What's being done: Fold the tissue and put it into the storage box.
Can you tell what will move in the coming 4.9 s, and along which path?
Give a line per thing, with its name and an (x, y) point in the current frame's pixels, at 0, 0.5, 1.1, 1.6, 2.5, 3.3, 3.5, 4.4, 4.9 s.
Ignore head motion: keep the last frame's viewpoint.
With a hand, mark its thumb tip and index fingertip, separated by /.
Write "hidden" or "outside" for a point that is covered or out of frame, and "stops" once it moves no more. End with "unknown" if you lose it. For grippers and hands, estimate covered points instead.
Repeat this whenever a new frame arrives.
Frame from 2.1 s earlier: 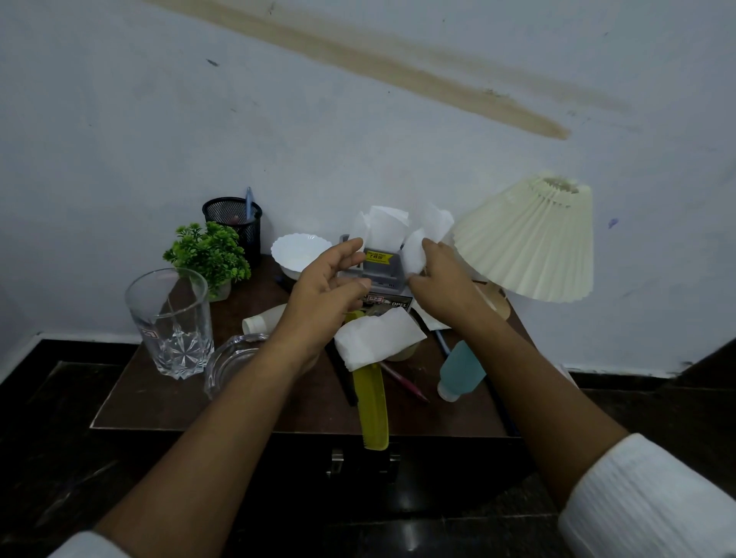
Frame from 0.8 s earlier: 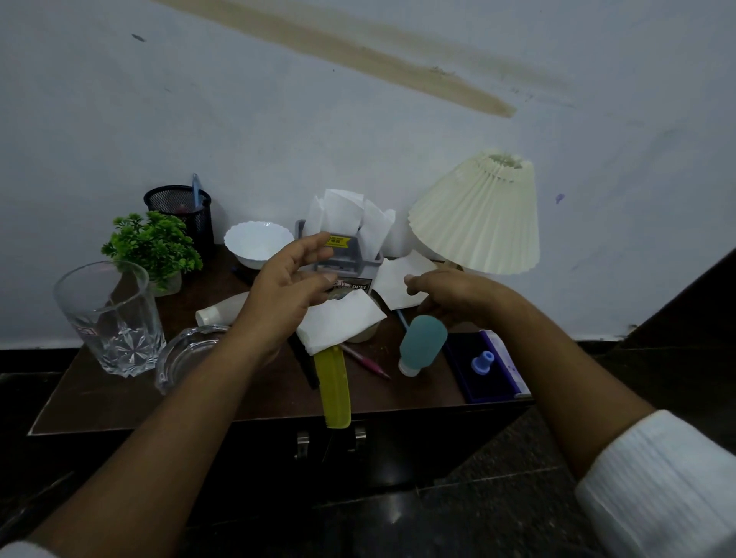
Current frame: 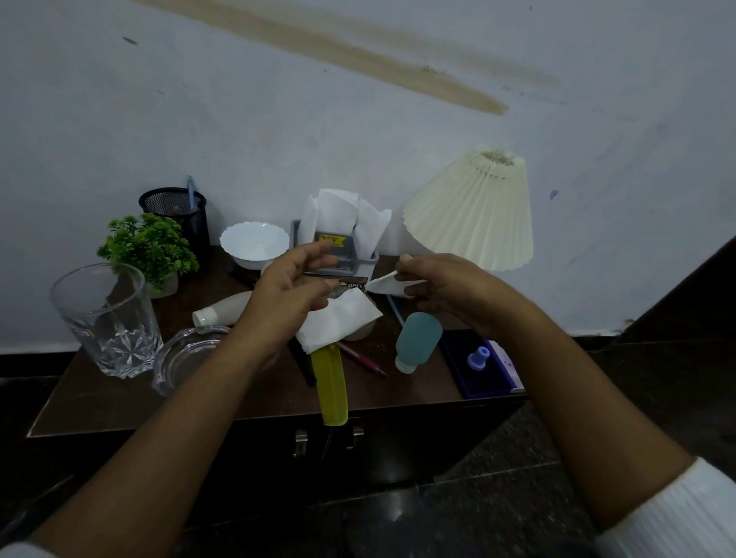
white square tissue: (393, 283) (336, 241) (352, 261) (360, 277) (358, 286) (354, 291) (360, 290) (362, 300) (359, 306)
left hand: (332, 281)/(335, 242) (286, 232)/(337, 261) (315, 270)/(317, 250) (304, 275)/(308, 259) (294, 267)/(294, 266) (329, 292)/(328, 287) (322, 288)/(329, 282) (328, 304)/(331, 260) (330, 314)/(323, 252)
right hand: (399, 257)/(391, 269) (411, 210)/(381, 221) (376, 266)/(377, 249) (385, 271)/(389, 263) (405, 257)/(390, 248) (345, 296)/(346, 266) (358, 286)/(359, 264) (360, 296)/(362, 251) (357, 303)/(358, 251)

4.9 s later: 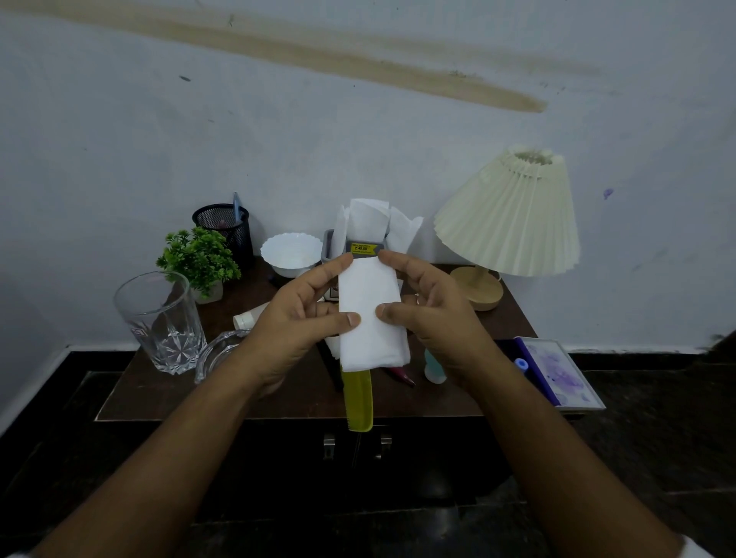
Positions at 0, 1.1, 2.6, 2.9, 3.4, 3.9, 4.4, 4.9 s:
white square tissue: (371, 311) (379, 201) (369, 215) (370, 218) (367, 215) (368, 218) (367, 223) (369, 230)
left hand: (354, 320)/(349, 259) (335, 266)/(330, 228) (359, 258)/(361, 238) (349, 251)/(351, 231) (342, 247)/(354, 228) (349, 246)/(357, 234) stops
right hand: (380, 310)/(382, 257) (394, 221)/(396, 214) (384, 235)/(379, 223) (382, 235)/(379, 222) (382, 243)/(380, 226) (377, 244)/(379, 226) (376, 242)/(379, 229) (385, 240)/(381, 224)

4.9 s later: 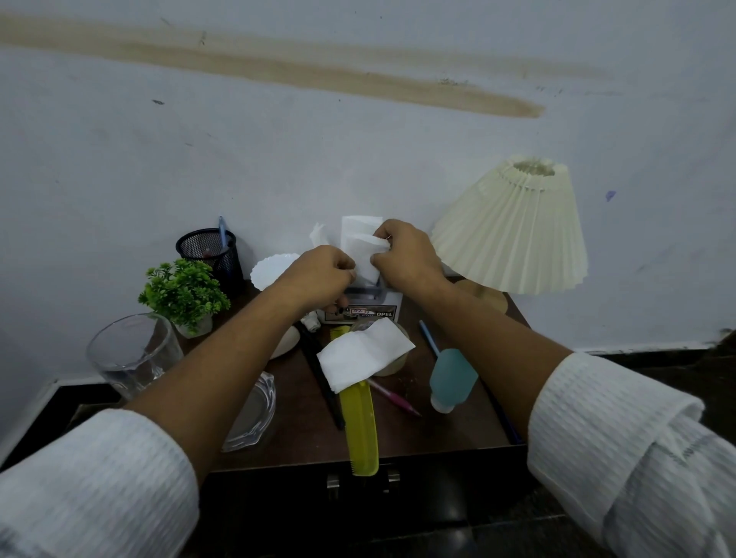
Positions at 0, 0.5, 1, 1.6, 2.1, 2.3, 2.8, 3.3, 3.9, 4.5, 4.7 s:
white folded tissue: (365, 353) (365, 353) (365, 353) (365, 353) (343, 366) (337, 359) (351, 304) (358, 326) (330, 317) (325, 317) (328, 326)
left hand: (348, 269)/(351, 257) (346, 266)/(349, 250) (336, 267)/(343, 248) (319, 294)/(335, 277) (307, 329)/(325, 312) (303, 325)/(321, 309) (334, 315)/(337, 298) (347, 320)/(349, 299) (338, 304)/(341, 290) (348, 310)/(342, 294) (348, 314)/(345, 297)
right hand: (380, 259)/(375, 242) (371, 251)/(368, 239) (378, 247)/(372, 225) (362, 303)/(345, 304) (359, 384)/(336, 346) (349, 364)/(341, 349) (364, 280)/(356, 278) (378, 298)/(377, 290) (356, 312)/(352, 315) (354, 316)/(351, 324) (353, 322)/(350, 331)

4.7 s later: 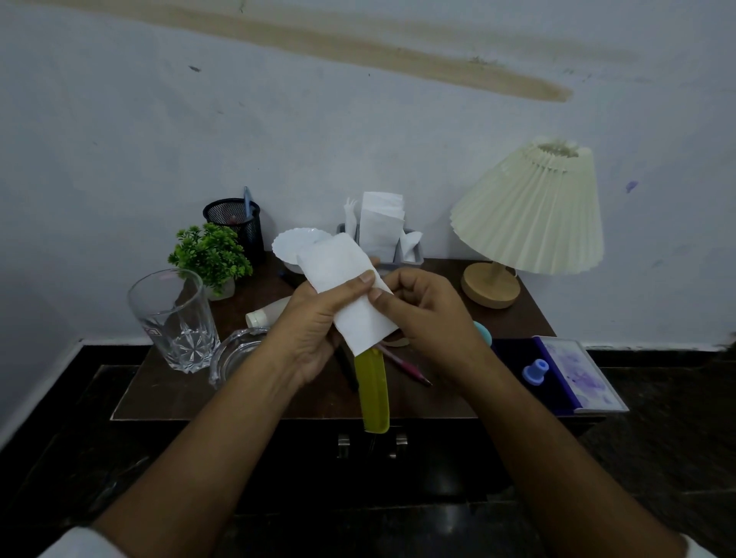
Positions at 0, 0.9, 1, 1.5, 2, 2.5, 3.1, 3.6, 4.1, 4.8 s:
white folded tissue: (348, 292) (356, 286) (359, 286) (362, 290) (367, 309) (362, 303) (359, 307) (366, 299) (375, 288) (374, 283)
left hand: (370, 279)/(365, 266) (317, 248)/(321, 255) (320, 250)/(325, 256) (324, 272)/(325, 266) (372, 286)/(375, 263) (352, 268)/(366, 264) (349, 267)/(363, 268) (363, 292)/(344, 247) (361, 308)/(360, 254) (365, 310)/(361, 240)
right hand: (374, 287)/(371, 296) (395, 277)/(396, 273) (400, 277)/(399, 272) (416, 262)/(409, 254) (407, 275)/(396, 247) (386, 285)/(386, 288) (376, 301)/(380, 300) (390, 303)/(382, 289) (395, 303)/(396, 250) (388, 292)/(392, 264)

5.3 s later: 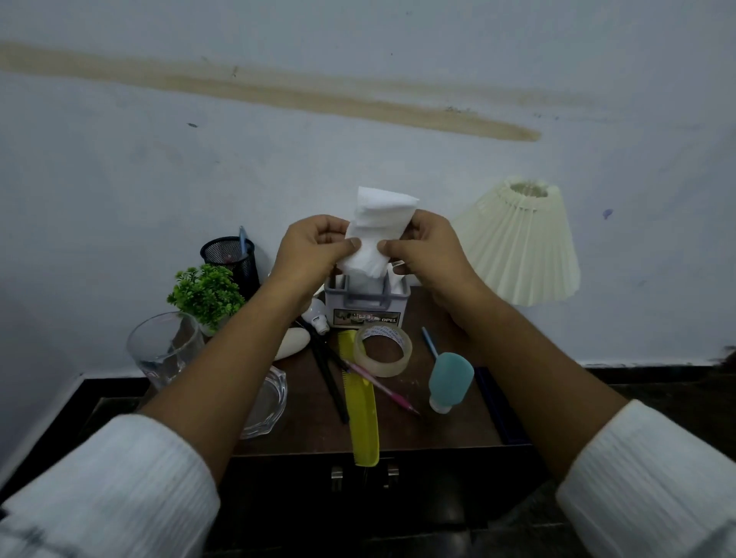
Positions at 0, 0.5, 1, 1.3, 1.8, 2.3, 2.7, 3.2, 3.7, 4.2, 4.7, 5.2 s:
white folded tissue: (375, 232) (371, 267) (369, 268) (367, 272) (368, 276) (376, 273) (369, 273) (369, 279) (369, 281) stops
left hand: (356, 247)/(354, 236) (355, 272)/(364, 268) (367, 266)/(360, 273) (359, 268)/(358, 273) (356, 285)/(366, 271) (351, 288)/(356, 274) (358, 276)/(357, 270) (359, 278)/(360, 273) (363, 274)/(364, 271) (359, 287)/(364, 279) stops
right hand: (387, 250)/(386, 233) (390, 263)/(386, 268) (391, 276)/(386, 275) (386, 280)/(382, 278) (384, 275)/(380, 276) (383, 273)/(382, 275) (380, 271)/(380, 264) (383, 273)/(381, 270) (381, 279)/(381, 267) (386, 288)/(383, 277) (381, 288)/(379, 277) (381, 290)/(374, 281)

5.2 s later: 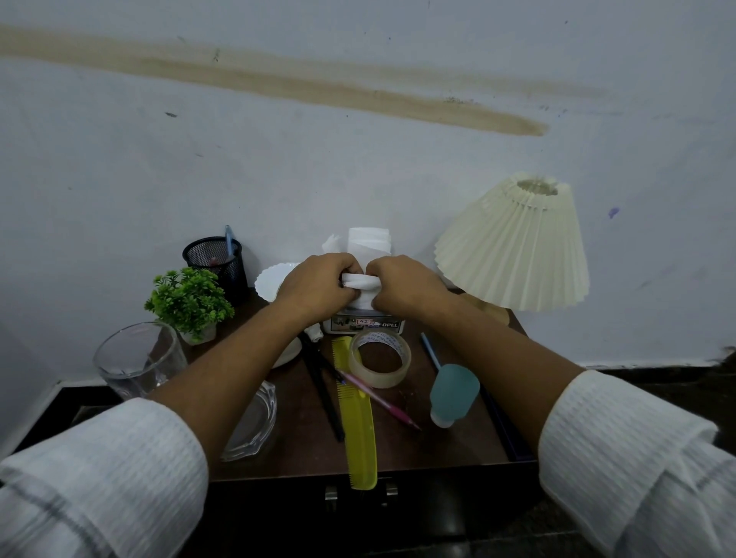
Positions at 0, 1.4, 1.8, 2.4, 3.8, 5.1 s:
white folded tissue: hidden hidden (398, 278) (398, 278) (399, 255) (408, 247)
grey plastic storage box: (365, 315) (365, 315) (365, 315) (366, 311) (367, 307) (371, 296)
left hand: (352, 293)/(361, 284) (343, 274)/(351, 264) (320, 283)/(322, 272) (332, 299)/(328, 282) (340, 300)/(332, 277) (354, 290)/(335, 269)
right hand: (377, 294)/(371, 285) (393, 291)/(381, 271) (414, 306)/(404, 291) (409, 311)/(405, 310) (392, 303)/(393, 255) (395, 303)/(400, 292)

